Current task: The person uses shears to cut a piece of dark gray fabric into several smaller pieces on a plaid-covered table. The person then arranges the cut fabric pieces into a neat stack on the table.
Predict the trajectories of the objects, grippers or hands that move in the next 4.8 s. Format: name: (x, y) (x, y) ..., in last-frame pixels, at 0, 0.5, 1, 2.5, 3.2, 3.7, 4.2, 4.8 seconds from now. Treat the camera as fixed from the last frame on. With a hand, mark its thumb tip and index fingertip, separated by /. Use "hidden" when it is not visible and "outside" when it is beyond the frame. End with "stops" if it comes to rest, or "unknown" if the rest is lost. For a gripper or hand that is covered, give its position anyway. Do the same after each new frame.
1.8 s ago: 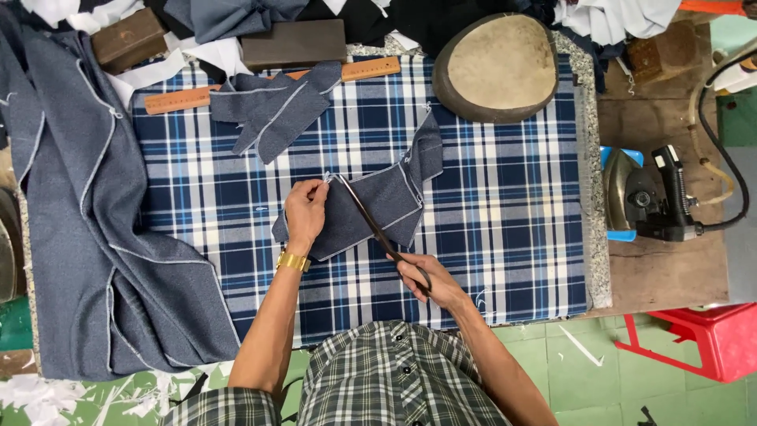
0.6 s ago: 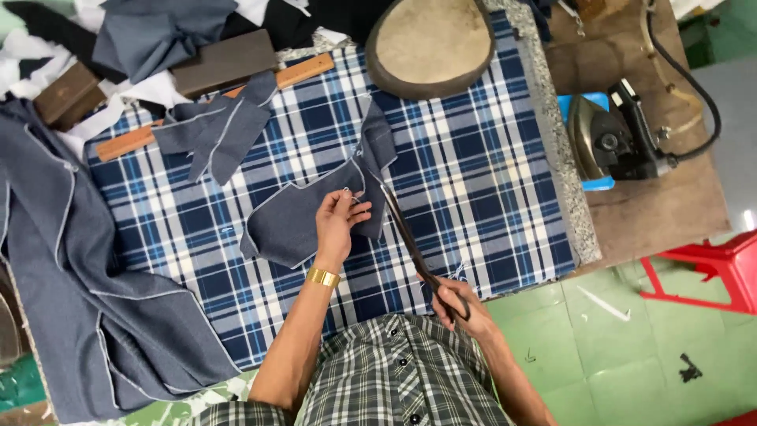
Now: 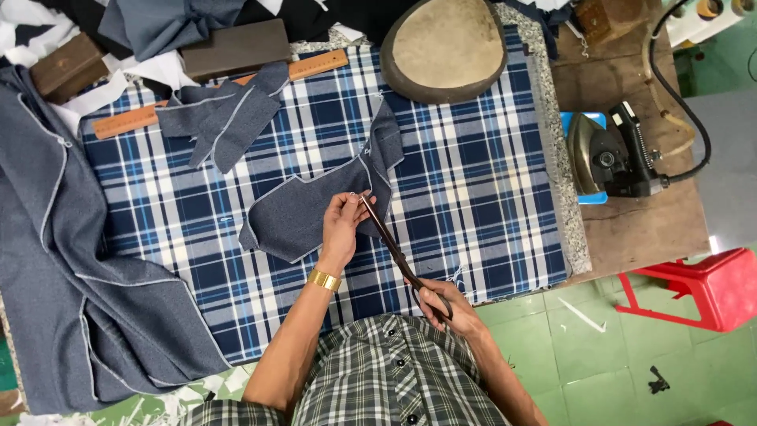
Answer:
large black tailor's shears: (402, 265) (494, 275) (564, 290) (407, 239) (497, 261) (475, 249) (423, 245) (428, 247)
wide gray fabric panel with chalk marks: (302, 215) (319, 210) (319, 210) (300, 215) (313, 218) stops
long tapered gray fabric piece: (384, 140) (384, 140) (384, 140) (384, 146) (382, 147) (381, 154) (380, 183) (385, 184)
left hand: (353, 196)/(356, 199) (433, 251)/(431, 253) (482, 280)/(493, 280) (356, 170)/(358, 175) (357, 120)/(359, 120) (362, 118)/(367, 123) (373, 152)/(375, 160) (391, 171)/(392, 181)
right hand: (420, 288)/(408, 280) (494, 298)/(478, 288) (559, 328)/(544, 302) (421, 260)/(407, 255) (499, 292)/(487, 273) (479, 284)/(465, 261) (438, 282)/(417, 260) (432, 287)/(421, 260)

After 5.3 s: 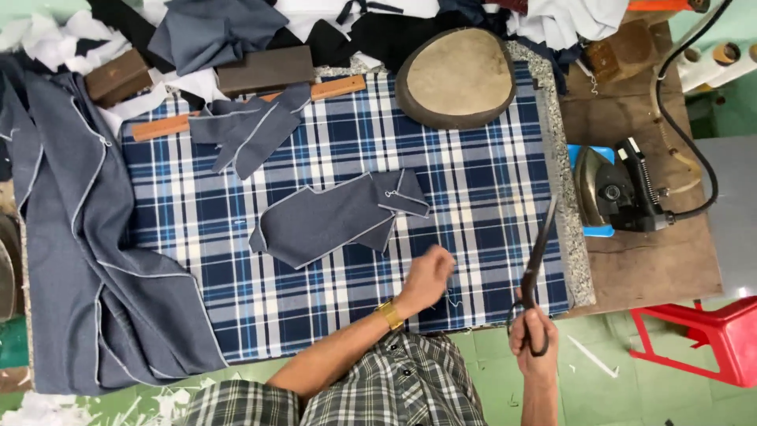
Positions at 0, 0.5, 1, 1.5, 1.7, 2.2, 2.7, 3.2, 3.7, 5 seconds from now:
large black tailor's shears: (531, 277) (518, 297) (441, 274) (434, 262) (462, 261) (503, 193) (494, 189) stops
wide gray fabric panel with chalk marks: (319, 222) (318, 226) (323, 222) (318, 222) (319, 219) (319, 219) (322, 217) (291, 161) (300, 154) (300, 154)
long tapered gray fabric piece: (400, 196) (400, 196) (400, 196) (400, 196) (400, 196) (400, 196) (400, 196) (371, 189) (361, 184) (395, 205)
left hand: (442, 272)/(451, 271) (392, 199)/(387, 185) (389, 202)/(389, 204) (389, 206)/(390, 208) (394, 231)/(393, 234) (340, 266)/(332, 259) (292, 235)/(262, 224) (227, 150)/(228, 139) (358, 216)/(341, 195) (354, 214)/(343, 197)
right hand: (529, 310)/(518, 291) (514, 326)/(501, 306) (437, 303)/(425, 293) (430, 294)/(427, 278) (452, 286)/(450, 275) (491, 219)/(502, 213) (367, 296)/(361, 275) (514, 293)/(526, 283) (469, 212)/(493, 194) (461, 245)/(458, 243)

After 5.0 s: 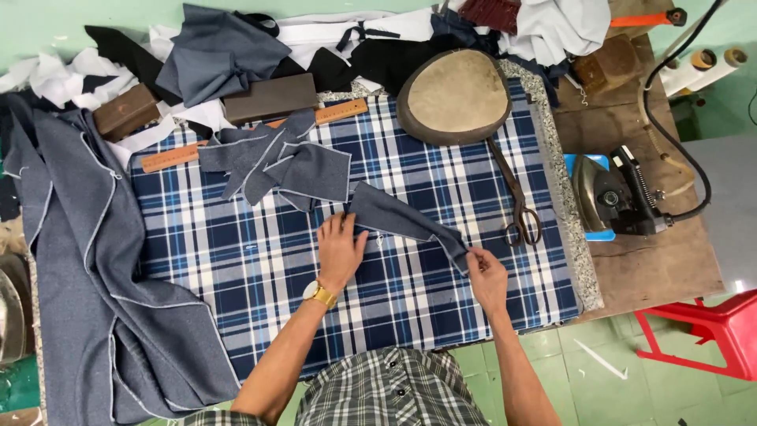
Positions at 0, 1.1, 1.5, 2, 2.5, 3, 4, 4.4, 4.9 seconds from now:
large black tailor's shears: (517, 198) (515, 198) (513, 208) (400, 288) (342, 277) (349, 280) (431, 272) (519, 218) (513, 195)
wide gray fabric panel with chalk marks: (310, 174) (279, 163) (245, 217) (238, 225) (238, 225) (241, 223) (244, 223) stops
long tapered gray fabric piece: (405, 220) (425, 242) (425, 242) (425, 242) (425, 242) (425, 242) (425, 242) (422, 242) (427, 246)
left hand: (365, 231)/(354, 215) (251, 174)/(257, 177) (190, 264)/(152, 266) (313, 227)/(307, 207) (309, 223)/(308, 223) (310, 224)/(310, 225) (327, 224)/(323, 217) (370, 220)/(362, 204) (368, 228)/(364, 224)
right hand: (472, 254)/(469, 253) (514, 235)/(511, 223) (517, 238)/(526, 219) (427, 308)/(404, 300) (365, 289)/(358, 308) (375, 302)/(365, 300) (429, 306)/(429, 288) (503, 239)/(515, 235) (495, 231)/(508, 216)

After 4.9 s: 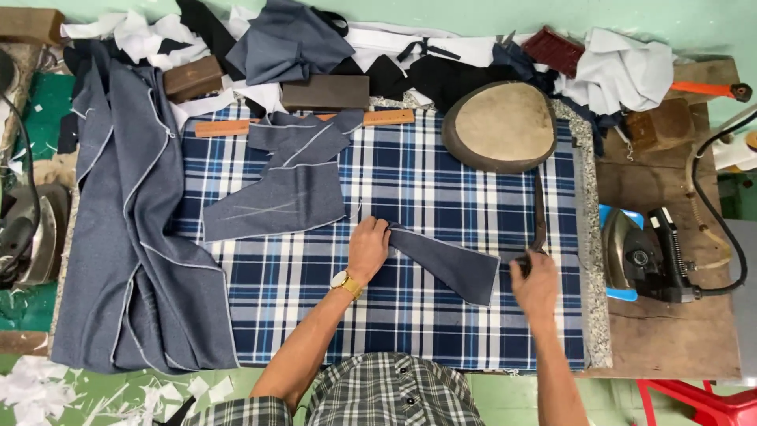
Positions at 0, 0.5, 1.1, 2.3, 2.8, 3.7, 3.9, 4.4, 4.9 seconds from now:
wide gray fabric panel with chalk marks: (278, 204) (278, 204) (278, 204) (270, 201) (326, 218) (343, 220) stops
long tapered gray fabric piece: (442, 263) (416, 253) (314, 123) stops
left hand: (389, 232)/(386, 228) (366, 232)/(366, 229) (259, 150)/(242, 143) (312, 216)/(307, 206) (377, 225)/(375, 213) (316, 208)/(302, 189) (317, 212)/(305, 192) stops
right hand: (513, 262)/(529, 251) (457, 265)/(464, 260) (459, 202)/(476, 181) (508, 248)/(520, 237) (505, 255)/(523, 240) (507, 255)/(530, 243) (508, 257)/(530, 246) stops

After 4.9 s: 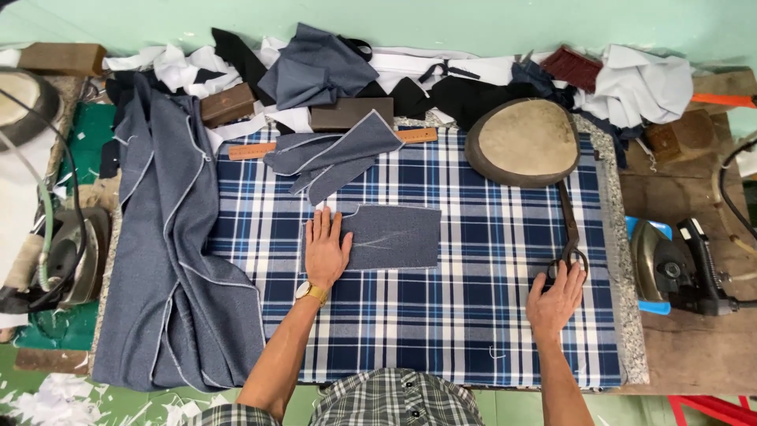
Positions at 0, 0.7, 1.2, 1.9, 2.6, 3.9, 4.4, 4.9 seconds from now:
long tapered gray fabric piece: (350, 144) (350, 144) (350, 144) (353, 139) (354, 134) (342, 84) stops
short gray fabric piece with rounded end: (338, 178) (338, 178) (338, 178) (338, 178) (338, 178) (338, 178) (344, 165) (384, 195)
left hand: (352, 231)/(339, 212) (351, 230)/(339, 210) (351, 231)/(338, 210) (336, 159)/(318, 145) (326, 142)/(323, 142) (318, 129)/(315, 128) (332, 175)/(325, 171) (382, 186)/(384, 175)
right hand: (542, 274)/(564, 261) (539, 272)/(557, 260) (414, 249)/(424, 228) (453, 260)/(462, 244) stops

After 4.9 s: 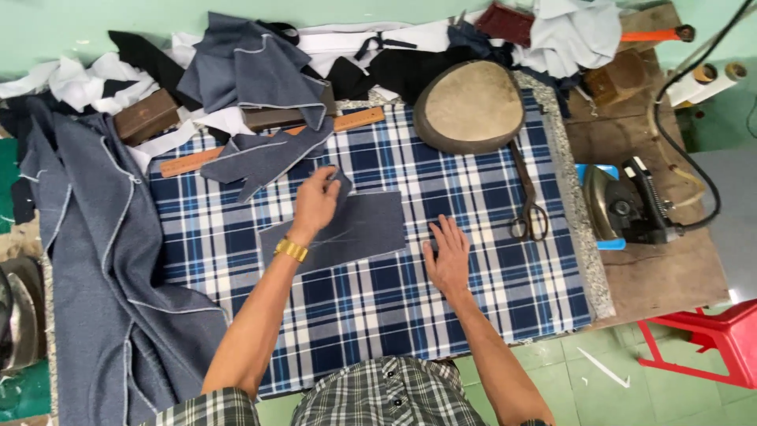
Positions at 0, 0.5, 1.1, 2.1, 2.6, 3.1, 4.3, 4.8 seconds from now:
wide gray fabric panel with chalk marks: (349, 231) (349, 231) (341, 235) (401, 119) stops
short gray fabric piece with rounded end: (338, 192) (464, 257) (464, 257) (447, 256) (436, 261) (402, 270) stops
narrow pointed gray fabric strip: (274, 162) (274, 162) (274, 162) (274, 162) (274, 162) (274, 162) (271, 141) (322, 149)
left hand: (336, 181)/(336, 169) (429, 256)/(417, 236) (282, 262)/(276, 263) (347, 240)/(337, 227) (372, 273)/(365, 254) (322, 256)/(313, 238) (250, 138)/(247, 141) (314, 127)/(321, 134)
right hand: (424, 241)/(430, 224) (518, 220)/(536, 204) (398, 232)/(404, 218) (443, 260)/(442, 244) (400, 292)/(407, 266) (475, 239)/(496, 220) (523, 213)/(541, 199) (522, 234)/(530, 240)

